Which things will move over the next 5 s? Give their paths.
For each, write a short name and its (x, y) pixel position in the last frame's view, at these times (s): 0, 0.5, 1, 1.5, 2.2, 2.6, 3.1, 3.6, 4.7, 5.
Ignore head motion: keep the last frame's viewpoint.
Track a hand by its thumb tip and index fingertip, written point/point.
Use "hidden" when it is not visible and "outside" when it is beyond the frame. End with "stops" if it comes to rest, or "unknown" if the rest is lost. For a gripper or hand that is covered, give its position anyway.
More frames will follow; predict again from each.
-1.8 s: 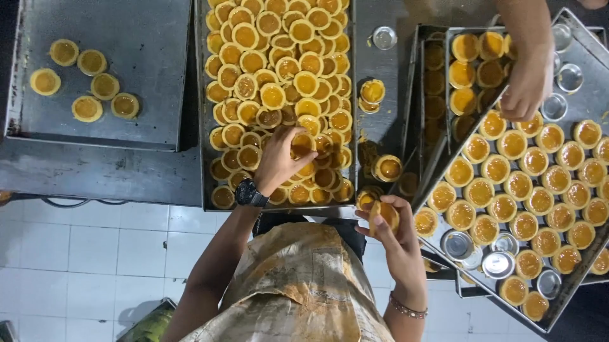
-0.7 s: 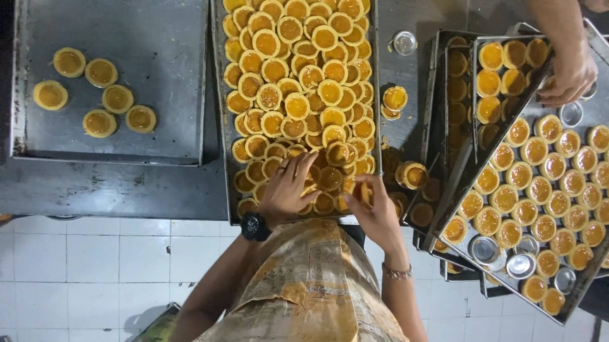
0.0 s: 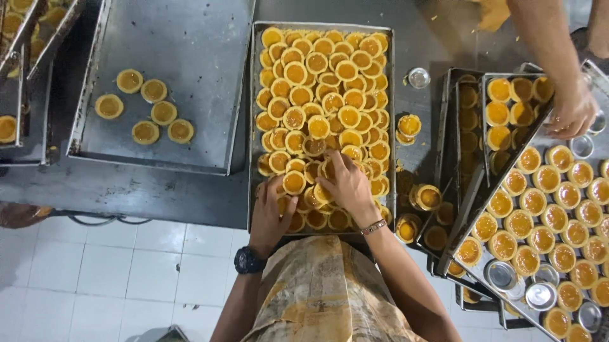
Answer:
round egg tart: (294, 182) (314, 187) hidden hidden hidden hidden hidden hidden hidden hidden
round egg tart: (484, 226) (484, 226) (484, 226) (483, 230) (486, 231) (513, 237) (520, 243) (497, 252) (513, 282) (501, 275)
left hand: (295, 198)/(293, 183) (321, 203)/(314, 182) (445, 235)/(445, 218) (497, 249)/(502, 226) (500, 252)/(518, 225) (542, 271)/(546, 234) (536, 272)/(570, 246) (510, 270)/(543, 254) (509, 297)/(557, 292) (496, 287)/(541, 291)
right hand: (320, 184)/(327, 157) (375, 184)/(394, 164) (490, 241)/(513, 229) (495, 257)/(523, 237) (515, 260)/(544, 241) (538, 262)/(556, 246) (551, 271)/(576, 248) (534, 269)/(548, 261) (554, 306)/(581, 298) (535, 297)/(558, 288)

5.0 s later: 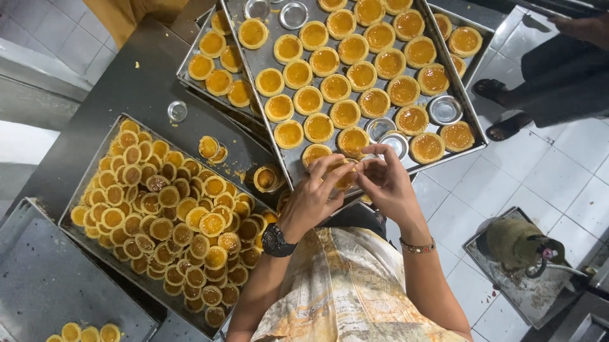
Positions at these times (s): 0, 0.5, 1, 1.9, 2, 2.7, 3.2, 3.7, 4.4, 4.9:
round egg tart: (341, 176) (338, 172) (339, 170) (326, 165) (327, 167) (329, 167) (330, 168) (336, 173) (336, 166) (327, 163)
left hand: (341, 191)/(354, 166) (338, 186)/(348, 156) (341, 187)/(348, 155) (338, 183)/(323, 150) (339, 185)/(325, 151) (338, 184)/(330, 153) (339, 184)/(326, 152) (340, 186)/(345, 156) (342, 185)/(332, 149) (341, 182)/(320, 148)
right hand: (352, 178)/(360, 150) (353, 176)/(355, 143) (352, 175)/(355, 147) (339, 180)/(345, 147) (340, 182)/(346, 148) (343, 174)/(353, 145) (341, 176)/(355, 146) (351, 175)/(360, 143) (353, 172)/(366, 136) (345, 170)/(353, 139)

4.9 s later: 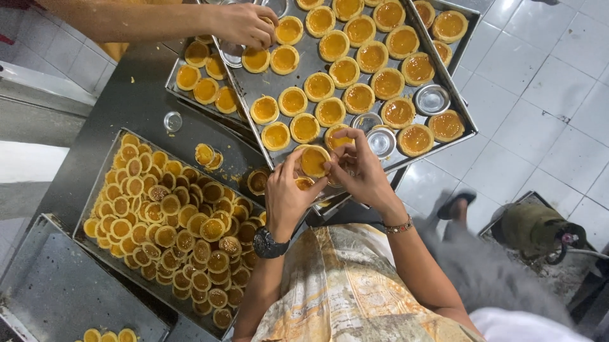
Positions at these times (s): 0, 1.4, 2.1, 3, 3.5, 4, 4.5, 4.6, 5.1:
round egg tart: (313, 161) (321, 181) (298, 190) (276, 187) (170, 232) hidden hidden hidden hidden
round egg tart: hidden hidden hidden (323, 182) (323, 182) (323, 182) (316, 187) (311, 187) (310, 188)
small metal tart tin: hidden (334, 179) (318, 186) (332, 172) stops
left hand: (327, 179)/(304, 147) (334, 196)/(312, 167) (316, 209)/(295, 172) (291, 200)/(272, 172) (191, 222)/(155, 222) (325, 194)/(294, 175) (318, 191)/(299, 178) (319, 185)/(297, 173) (321, 187)/(300, 163)
right hand: (329, 167)/(335, 136) (328, 175)/(324, 137) (305, 201)/(305, 154) (337, 161)/(348, 134) (340, 152)/(351, 132) (336, 156)/(333, 115) (346, 153)/(346, 114) (350, 150)/(349, 114) (323, 184)/(312, 139)

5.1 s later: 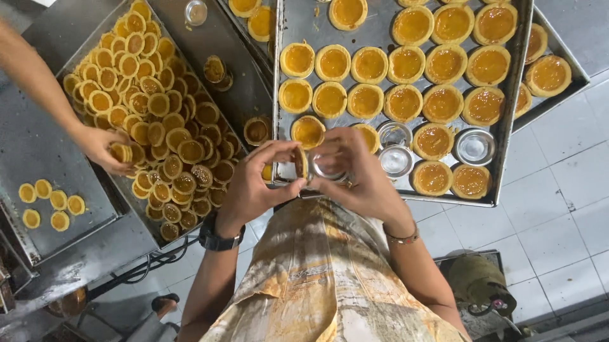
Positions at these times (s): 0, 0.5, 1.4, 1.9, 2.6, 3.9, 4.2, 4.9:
round egg tart: (301, 163) (282, 155) (307, 133) (307, 133) (328, 146) hidden hidden hidden
round egg tart: (364, 139) (364, 139) (358, 148) (364, 157) (380, 184) (387, 174) (377, 183) (365, 194)
small metal tart tin: hidden (300, 176) (284, 169) stops
small metal tart tin: hidden hidden hidden (360, 159) (377, 188) (382, 178) (374, 188) (362, 199)
left hand: (306, 187)/(299, 148) (285, 173)/(267, 142) (311, 163)/(316, 125) (313, 159)/(315, 122) (335, 177)/(346, 142) (360, 186)/(381, 172) (360, 177)/(374, 158) (354, 189)/(356, 179)
right hand: (310, 184)/(324, 132) (323, 186)/(313, 147) (345, 176)/(365, 133) (367, 183)/(392, 134) (400, 209)/(407, 151) (414, 175)/(391, 148) (403, 194)/(391, 153) (384, 203)/(378, 157)

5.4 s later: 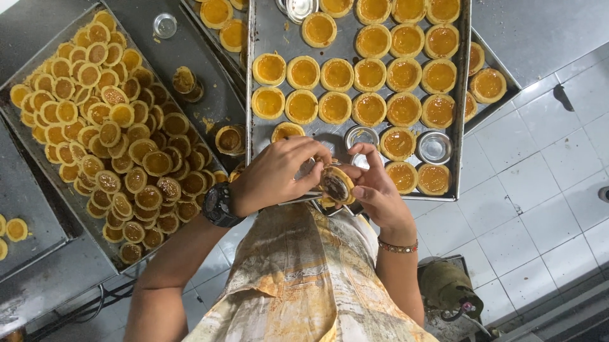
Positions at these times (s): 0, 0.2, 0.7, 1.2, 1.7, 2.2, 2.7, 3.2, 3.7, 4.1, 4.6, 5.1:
round egg tart: (337, 184) (344, 185) (337, 190) (343, 187) (338, 197) (339, 186) (332, 180) (320, 194) (325, 179) (321, 185) (328, 185) (326, 187)
small metal tart tin: (334, 186) (342, 187) (334, 192) (340, 189) (335, 199) (333, 191) (330, 182) (319, 195) (325, 179) (322, 186) stops
left hand: (324, 165)/(330, 162) (331, 178)/(336, 168) (324, 182)/(329, 177) (326, 176)/(338, 171) (325, 185)/(330, 183) (324, 179)/(331, 180) (317, 174)/(325, 170) (314, 184)/(321, 183) (312, 179)/(322, 167) (312, 177)/(320, 169) (314, 182)/(320, 166) (315, 186)/(320, 169)
right hand: (353, 195)/(352, 153) (360, 196)/(358, 152) (353, 204)/(353, 153) (359, 201)/(359, 152) (356, 207)/(354, 155) (356, 198)/(361, 149) (343, 193)/(341, 151) (334, 194)/(326, 154) (343, 166)/(333, 150) (328, 169)/(321, 154) (337, 174)/(336, 150) (337, 180)/(338, 150)

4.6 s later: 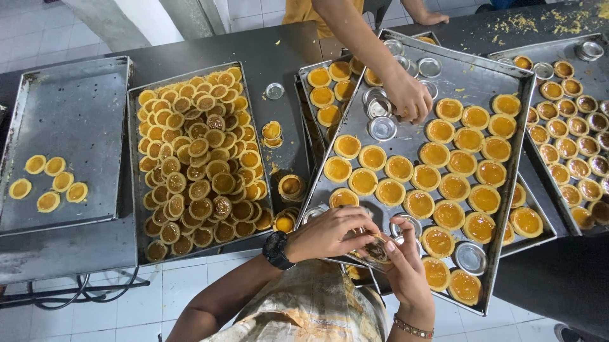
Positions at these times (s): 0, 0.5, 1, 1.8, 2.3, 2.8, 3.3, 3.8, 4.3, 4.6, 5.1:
round egg tart: (378, 250) (377, 250) (375, 255) (371, 253) (371, 249) (375, 243) (376, 245) (394, 230) (381, 230) (378, 232) (388, 227)
left hand: (372, 241)/(376, 232) (374, 245)/(378, 233) (371, 242)/(374, 239) (369, 239)/(377, 238) (368, 240)/(375, 234) (372, 234)/(380, 234) (368, 233)/(378, 232) (371, 221)/(381, 212) (375, 220)/(385, 209) (373, 224)/(378, 210) (377, 221)/(383, 210)
right hand: (388, 243)/(391, 224) (387, 248)/(392, 225) (384, 251)/(391, 224) (384, 251)/(391, 223) (372, 253)/(380, 222) (387, 248)/(391, 212) (384, 254)/(396, 213) (379, 249)/(413, 221) (370, 251)/(402, 223) (374, 252)/(403, 228) (382, 247)/(413, 230)

